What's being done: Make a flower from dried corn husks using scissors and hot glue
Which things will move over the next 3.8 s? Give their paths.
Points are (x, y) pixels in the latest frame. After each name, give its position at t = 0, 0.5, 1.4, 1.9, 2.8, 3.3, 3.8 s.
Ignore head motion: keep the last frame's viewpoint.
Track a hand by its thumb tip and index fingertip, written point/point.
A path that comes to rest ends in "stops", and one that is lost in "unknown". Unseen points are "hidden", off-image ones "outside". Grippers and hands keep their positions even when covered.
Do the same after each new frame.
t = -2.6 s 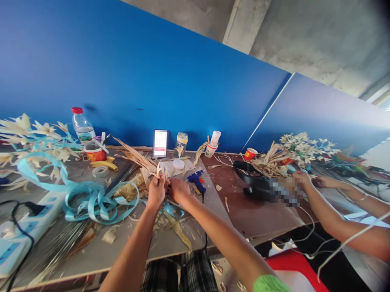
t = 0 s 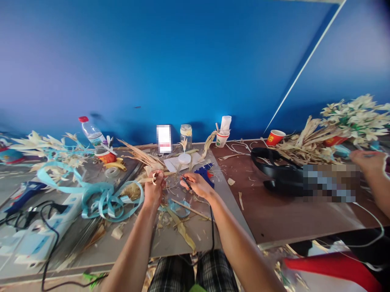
left hand: (163, 173)/(161, 173) (162, 173)/(160, 173) (161, 173)/(156, 169) (161, 173)/(158, 167) (164, 174)/(161, 173) (165, 175)/(160, 166) (164, 174)/(160, 164)
right hand: (182, 181)/(186, 186) (181, 184)/(182, 186) (180, 188)/(181, 188) (185, 180)/(182, 182) (180, 181)/(178, 180) (182, 184)/(181, 185) (183, 188)/(183, 190)

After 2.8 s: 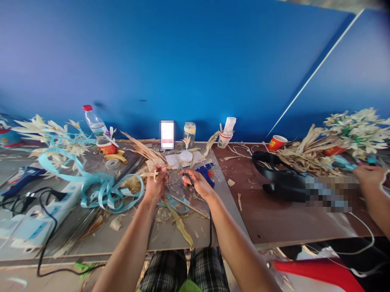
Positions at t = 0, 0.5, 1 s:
left hand: (166, 169)/(163, 168) (167, 170)/(163, 161) (167, 169)/(163, 159)
right hand: (182, 177)/(180, 176) (185, 181)/(183, 181) (185, 185)/(185, 186)

